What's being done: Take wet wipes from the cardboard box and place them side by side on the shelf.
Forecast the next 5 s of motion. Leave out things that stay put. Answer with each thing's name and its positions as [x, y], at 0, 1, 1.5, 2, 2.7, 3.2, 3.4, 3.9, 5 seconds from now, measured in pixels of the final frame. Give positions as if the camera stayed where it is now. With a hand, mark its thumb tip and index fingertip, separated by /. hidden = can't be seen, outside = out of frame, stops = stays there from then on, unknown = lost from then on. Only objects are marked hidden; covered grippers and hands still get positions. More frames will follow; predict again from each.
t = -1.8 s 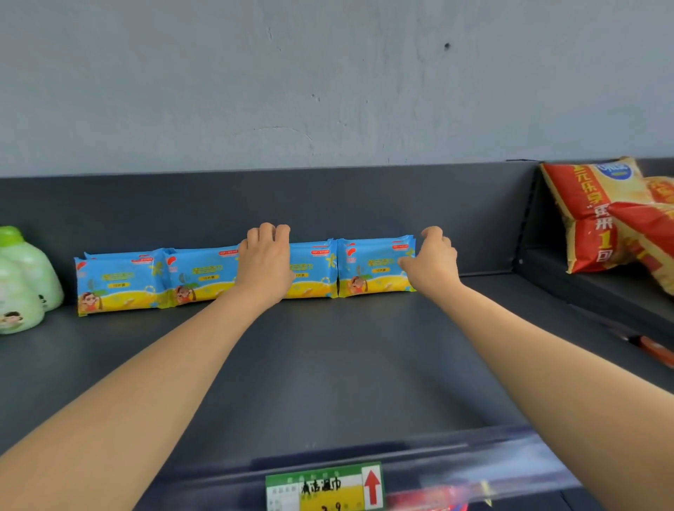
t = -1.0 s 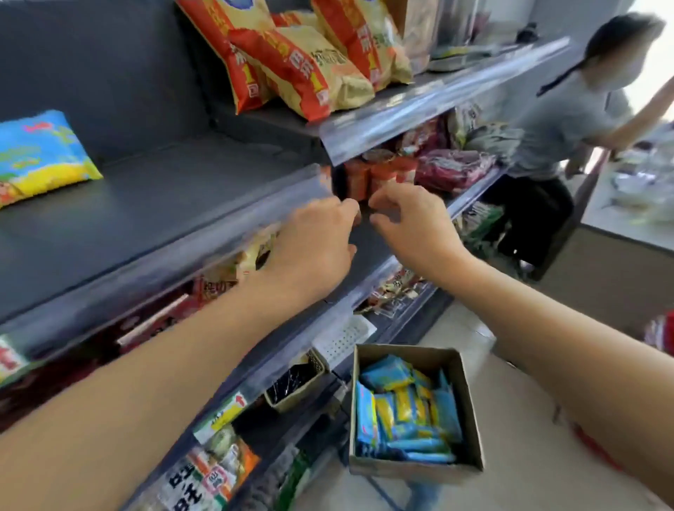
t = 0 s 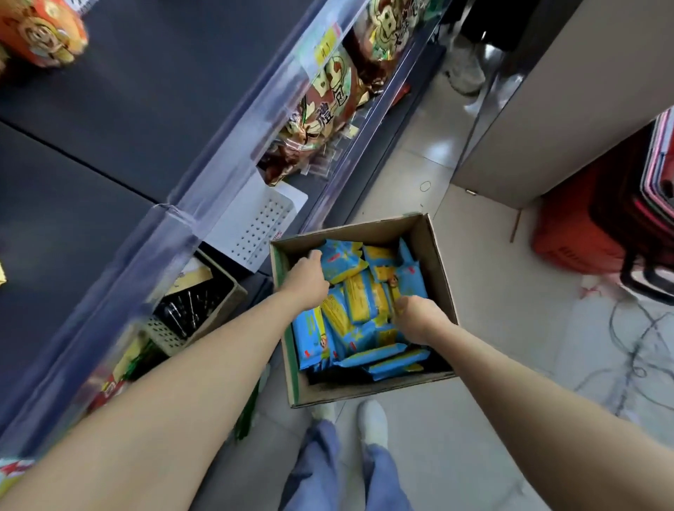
blue and yellow wet wipes pack: [340, 261] [313, 192] hidden hidden hidden hidden hidden hidden hidden
blue and yellow wet wipes pack: [371, 355] [394, 247] hidden hidden hidden hidden hidden hidden hidden
left hand: [324, 278]/[319, 254] [282, 191]/[283, 167] unknown
right hand: [403, 315]/[401, 318] [425, 221]/[410, 208] unknown

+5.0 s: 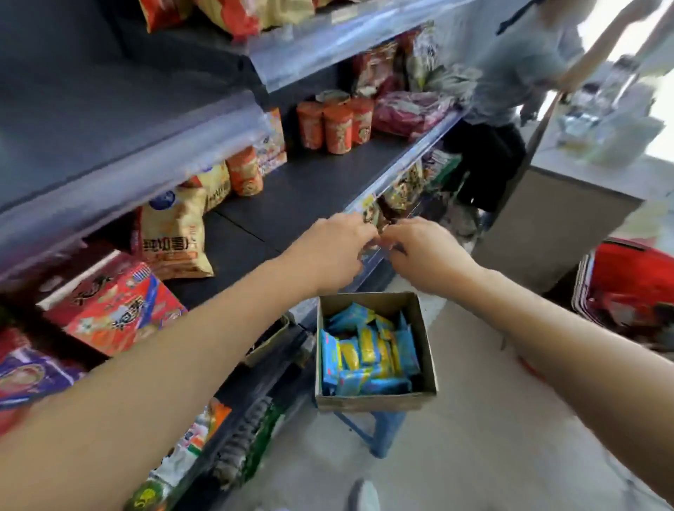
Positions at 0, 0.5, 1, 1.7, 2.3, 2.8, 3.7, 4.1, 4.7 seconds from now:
blue and yellow wet wipes pack: [331, 358] [331, 358] [334, 346] [339, 314] [306, 190] outside outside outside outside
blue and yellow wet wipes pack: [368, 345] [368, 345] [365, 338] [375, 325] [361, 210] outside outside outside outside
left hand: [361, 255]/[372, 235] [341, 327]/[338, 325] [337, 342]/[330, 340] [333, 307]/[331, 302] [292, 186]/[292, 179] outside outside outside outside
right hand: [391, 247]/[382, 246] [392, 326]/[386, 325] [364, 348]/[374, 336] [378, 325]/[378, 329] [355, 211]/[347, 205] outside outside outside outside

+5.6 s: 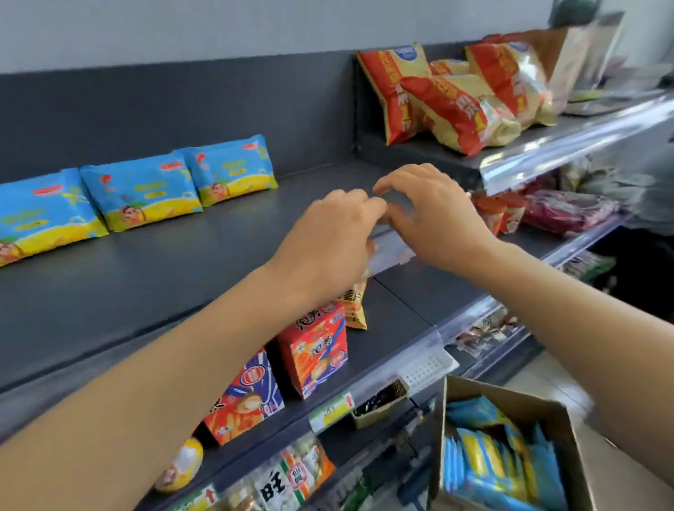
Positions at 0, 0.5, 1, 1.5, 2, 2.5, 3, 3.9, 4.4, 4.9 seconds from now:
blue and yellow wet wipes pack: hidden hidden [492, 477] [477, 470] [470, 439] [464, 406] [500, 346] [191, 163] outside outside
blue and yellow wet wipes pack: hidden [478, 457] [478, 457] [478, 457] [471, 445] [477, 450] [525, 378] [282, 139] [54, 206] [57, 228]
left hand: [378, 234]/[384, 214] [553, 393]/[552, 385] [498, 460]/[496, 456] [463, 461]/[463, 462] [452, 431]/[457, 427] [457, 408]/[450, 396] [490, 337]/[481, 335] [199, 138]/[150, 97] outside outside
right hand: [385, 203]/[376, 187] [596, 387]/[581, 379] [552, 457]/[545, 456] [508, 458]/[503, 457] [481, 442]/[490, 452] [471, 445]/[490, 437] [530, 371]/[512, 370] [275, 148]/[267, 120] [10, 204]/outside [4, 214]/outside

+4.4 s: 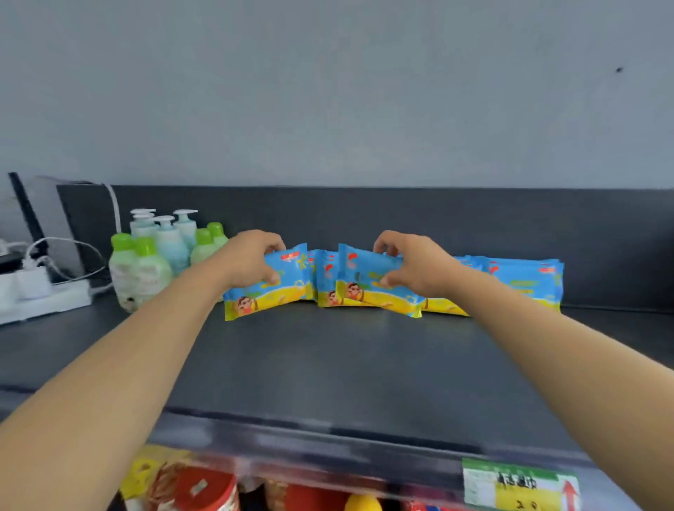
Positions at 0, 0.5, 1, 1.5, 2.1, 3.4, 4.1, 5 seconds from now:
blue and yellow wet wipes pack: [269, 282] [282, 280] stops
blue and yellow wet wipes pack: [381, 281] [358, 288] stops
left hand: [277, 281]/[282, 258] [287, 274]/[297, 254] [289, 277]/[301, 250] [299, 268]/[310, 241] outside outside outside outside
right hand: [380, 282]/[375, 254] [358, 280]/[353, 259] [352, 284]/[355, 255] [373, 264]/[368, 243] outside outside outside outside

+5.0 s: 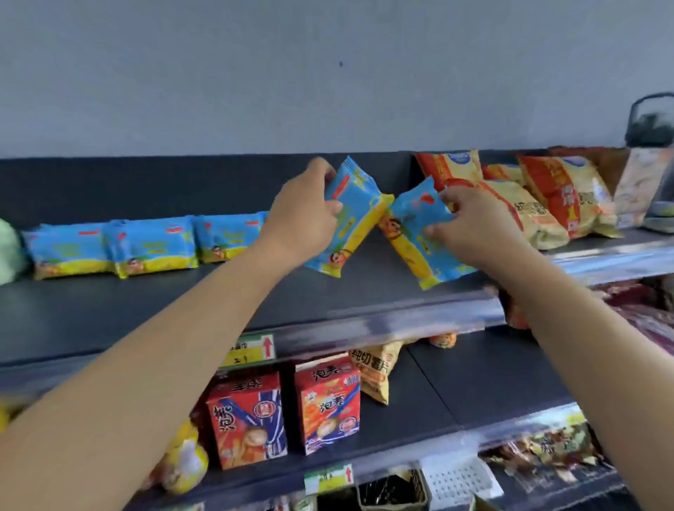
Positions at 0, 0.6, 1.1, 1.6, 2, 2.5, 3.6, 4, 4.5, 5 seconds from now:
blue and yellow wet wipes pack: [348, 218] [221, 231] [233, 239] [230, 238] [225, 240] stops
blue and yellow wet wipes pack: [427, 234] [296, 228] [295, 234] [294, 232] stops
left hand: [335, 196]/[332, 178] [219, 215]/[236, 209] [238, 234]/[250, 216] [240, 235]/[238, 212] [242, 237]/[234, 214] [263, 223]/[268, 209] outside outside outside [547, 483]/[545, 480]
right hand: [430, 227]/[431, 200] [288, 221]/[305, 207] [287, 235]/[294, 215] [293, 229]/[291, 209] [297, 224]/[289, 208] [313, 230]/[305, 219] outside outside outside outside

